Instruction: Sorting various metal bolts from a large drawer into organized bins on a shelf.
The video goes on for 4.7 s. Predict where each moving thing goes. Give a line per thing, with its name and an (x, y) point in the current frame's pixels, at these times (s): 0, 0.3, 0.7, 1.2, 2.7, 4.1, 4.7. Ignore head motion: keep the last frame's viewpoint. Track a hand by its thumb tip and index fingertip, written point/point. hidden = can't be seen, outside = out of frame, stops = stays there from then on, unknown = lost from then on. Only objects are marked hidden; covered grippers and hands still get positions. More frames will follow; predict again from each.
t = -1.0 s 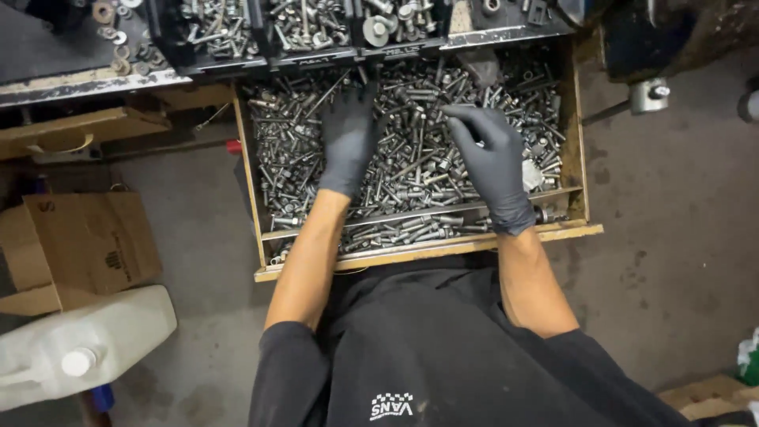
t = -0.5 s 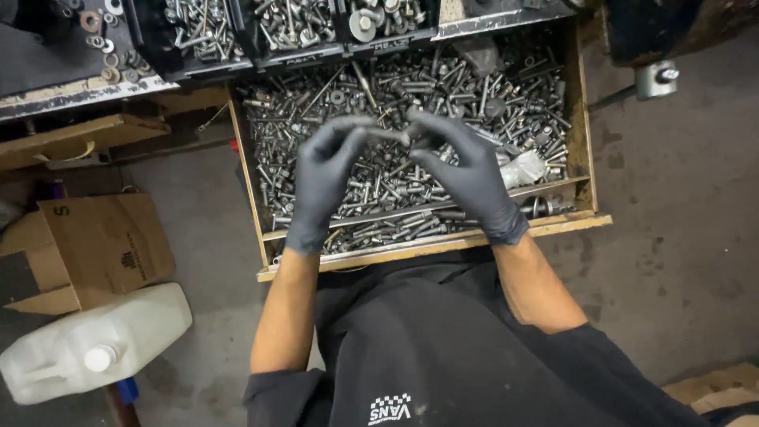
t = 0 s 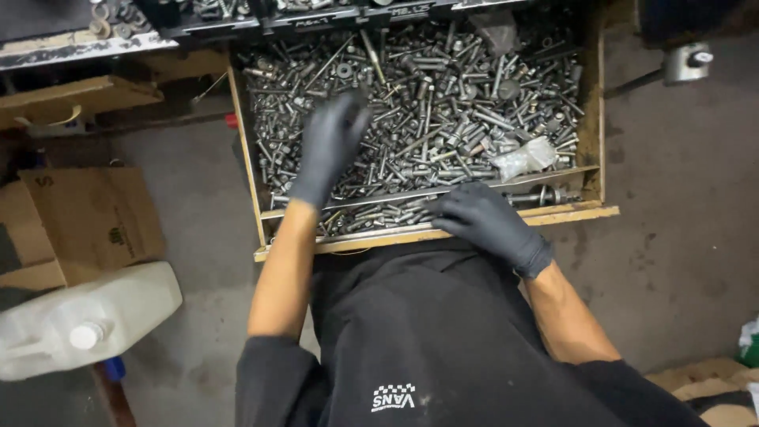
left hand: (373, 114)/(363, 110) (373, 68)/(381, 51) (386, 50)/(378, 36) (423, 118)/(423, 111) (427, 76)/(440, 57) unknown
right hand: (434, 217)/(436, 210) (453, 196)/(449, 182) (426, 145)/(419, 129) (420, 139)/(416, 112) (545, 172)/(539, 154) (509, 129)/(506, 96) (510, 139)/(501, 114)

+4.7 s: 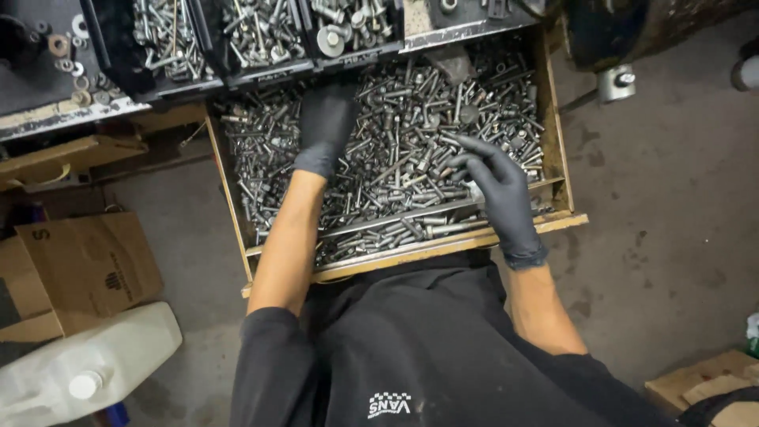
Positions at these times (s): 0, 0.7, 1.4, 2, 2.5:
short thick steel bolt: hidden (408, 196) (411, 229) hidden hidden
left hand: (355, 103)/(347, 91) (410, 202)/(389, 163) (366, 122)/(361, 110) (403, 187)/(401, 174) (369, 113)/(373, 104)
right hand: (469, 158)/(459, 136) (415, 205)/(421, 175) (416, 234)/(422, 227) (446, 193)/(440, 181) (460, 186)/(450, 173)

